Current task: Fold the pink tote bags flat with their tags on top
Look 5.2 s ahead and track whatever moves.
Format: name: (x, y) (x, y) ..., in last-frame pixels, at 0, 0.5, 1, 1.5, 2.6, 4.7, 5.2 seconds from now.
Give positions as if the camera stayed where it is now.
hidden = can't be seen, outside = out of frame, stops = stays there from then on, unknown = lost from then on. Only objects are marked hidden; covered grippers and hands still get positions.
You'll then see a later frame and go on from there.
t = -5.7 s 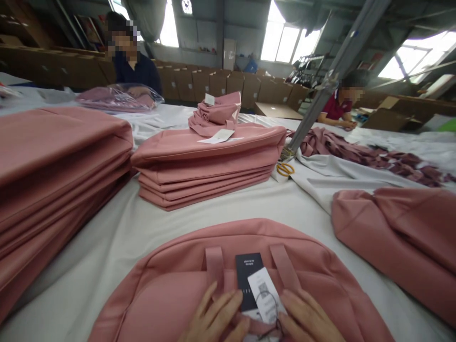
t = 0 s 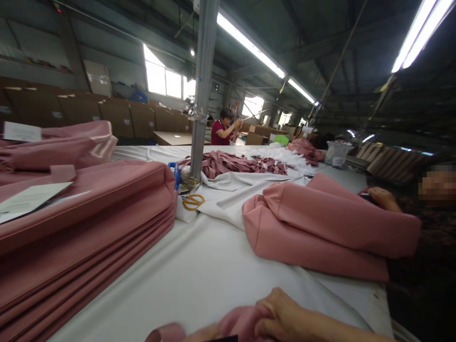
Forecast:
pink tote bag with tags: (232, 329) outside hidden outside hidden outside outside

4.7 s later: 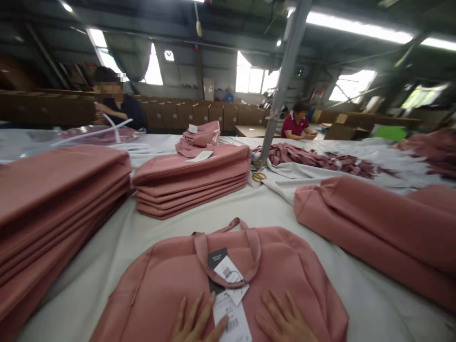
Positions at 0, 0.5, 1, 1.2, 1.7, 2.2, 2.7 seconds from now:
pink tote bag with tags: (224, 290) (221, 276) (218, 263) (222, 259) (236, 258) (220, 270) (221, 261)

